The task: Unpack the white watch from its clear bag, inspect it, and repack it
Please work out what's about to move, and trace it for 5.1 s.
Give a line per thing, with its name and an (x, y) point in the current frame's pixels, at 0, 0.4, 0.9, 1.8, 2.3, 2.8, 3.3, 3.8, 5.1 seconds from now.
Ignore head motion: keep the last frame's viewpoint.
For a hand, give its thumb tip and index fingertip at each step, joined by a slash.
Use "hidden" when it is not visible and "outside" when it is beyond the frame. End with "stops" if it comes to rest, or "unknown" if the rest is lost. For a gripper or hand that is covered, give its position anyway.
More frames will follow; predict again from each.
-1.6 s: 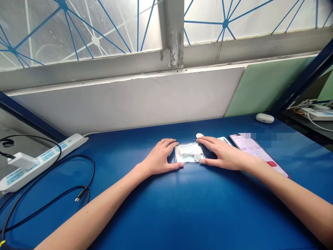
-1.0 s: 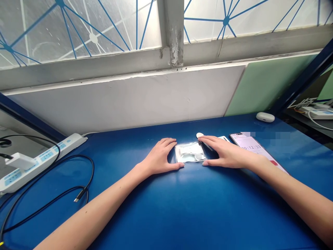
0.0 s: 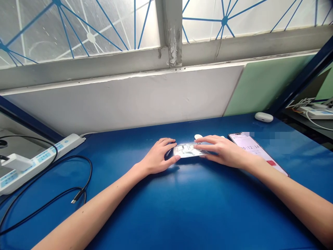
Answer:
left hand: (179, 157)/(180, 145) (180, 161)/(177, 135) (181, 167)/(182, 144) (182, 166)/(180, 145) (181, 165)/(178, 144) (182, 165)/(179, 145) (182, 165)/(181, 146) (181, 166)/(181, 146) (178, 165)/(180, 147)
right hand: (203, 155)/(193, 149) (204, 144)/(199, 139) (201, 148)/(194, 142) (204, 165)/(196, 140) (203, 166)/(197, 140) (203, 165)/(197, 140) (196, 156)/(192, 144) (201, 152)/(192, 143) (202, 150)/(193, 146)

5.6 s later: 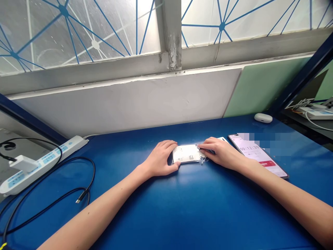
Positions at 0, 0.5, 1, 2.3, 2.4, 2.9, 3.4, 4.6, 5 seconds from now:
white wristwatch: hidden hidden hidden hidden hidden hidden (203, 151) (202, 143) (207, 136)
right hand: (202, 150)/(196, 150) (201, 153)/(195, 149) (199, 156)/(194, 152) (199, 155)/(194, 149) (199, 155)/(194, 149) (199, 156)/(195, 152) (202, 156)/(206, 152) (206, 145)/(202, 143) (217, 130)/(214, 126)

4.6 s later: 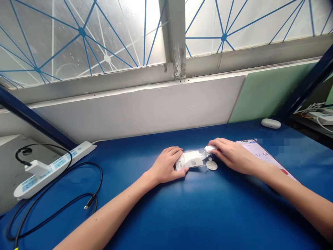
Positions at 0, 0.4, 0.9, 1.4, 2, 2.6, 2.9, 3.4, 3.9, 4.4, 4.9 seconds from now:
clear plastic bag with white label: (191, 160) (191, 161) (190, 162) (183, 157) stops
white wristwatch: (209, 149) (214, 142) (214, 137) (201, 151) (195, 139) (195, 152) (195, 153) (194, 152) stops
left hand: (187, 170)/(186, 155) (186, 173)/(186, 155) (187, 173)/(187, 153) (189, 163)/(187, 141) (193, 150)/(201, 159) (199, 157)/(209, 168) (202, 159)/(212, 175) (200, 156)/(211, 167) (200, 155)/(208, 166) (200, 156)/(210, 166) (200, 156)/(210, 168)
right hand: (213, 151)/(208, 149) (224, 136)/(220, 132) (225, 136)/(222, 131) (212, 152)/(207, 147) (191, 146)/(188, 136) (189, 129)/(177, 130) (190, 126)/(177, 133) (188, 132)/(178, 134) (188, 131)/(177, 135) (191, 127)/(176, 134) (191, 128)/(177, 132)

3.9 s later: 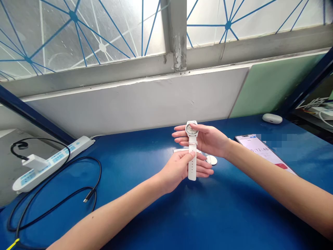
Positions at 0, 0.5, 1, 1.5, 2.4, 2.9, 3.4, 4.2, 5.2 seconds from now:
white wristwatch: (193, 145) (193, 146) (193, 144) (192, 145) (192, 139) (194, 143) (194, 142) (194, 143) (200, 129)
left hand: (200, 149)/(207, 160) (200, 150)/(210, 160) (200, 150)/(209, 162) (198, 150)/(208, 160) (194, 146)/(202, 151) (199, 150)/(208, 157) (201, 153)/(208, 156) (202, 154)/(208, 154) (174, 135)/(201, 147)
right hand: (188, 125)/(177, 129) (191, 121)/(176, 128) (191, 122)/(177, 126) (193, 124)/(176, 127) (191, 118)/(188, 124) (188, 129)/(177, 129) (197, 115)/(179, 128) (199, 115)/(180, 128) (204, 108)/(201, 112)

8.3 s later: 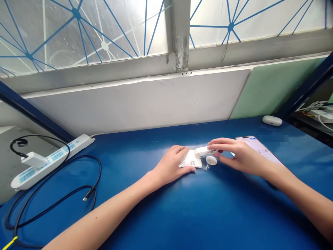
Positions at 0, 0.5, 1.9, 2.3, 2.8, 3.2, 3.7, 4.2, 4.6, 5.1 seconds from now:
right hand: (216, 155)/(207, 151) (215, 156)/(208, 151) (212, 159)/(200, 144) (206, 164)/(198, 145) (213, 148)/(206, 145) (213, 154)/(206, 156) (206, 164)/(199, 157) (205, 166)/(196, 155) (204, 171)/(194, 154) (205, 187)/(196, 154)

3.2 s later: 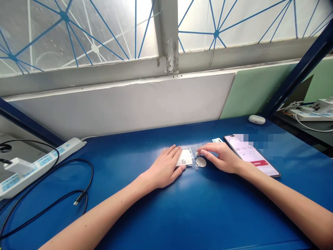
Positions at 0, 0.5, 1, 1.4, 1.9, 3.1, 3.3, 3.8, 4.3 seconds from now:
right hand: (202, 152)/(197, 155) (196, 162)/(189, 157) (196, 164)/(187, 155) (195, 169)/(185, 153) (195, 185)/(187, 154) (197, 157)/(189, 150) (197, 160)/(187, 155) (194, 167)/(186, 162) (200, 156)/(188, 152)

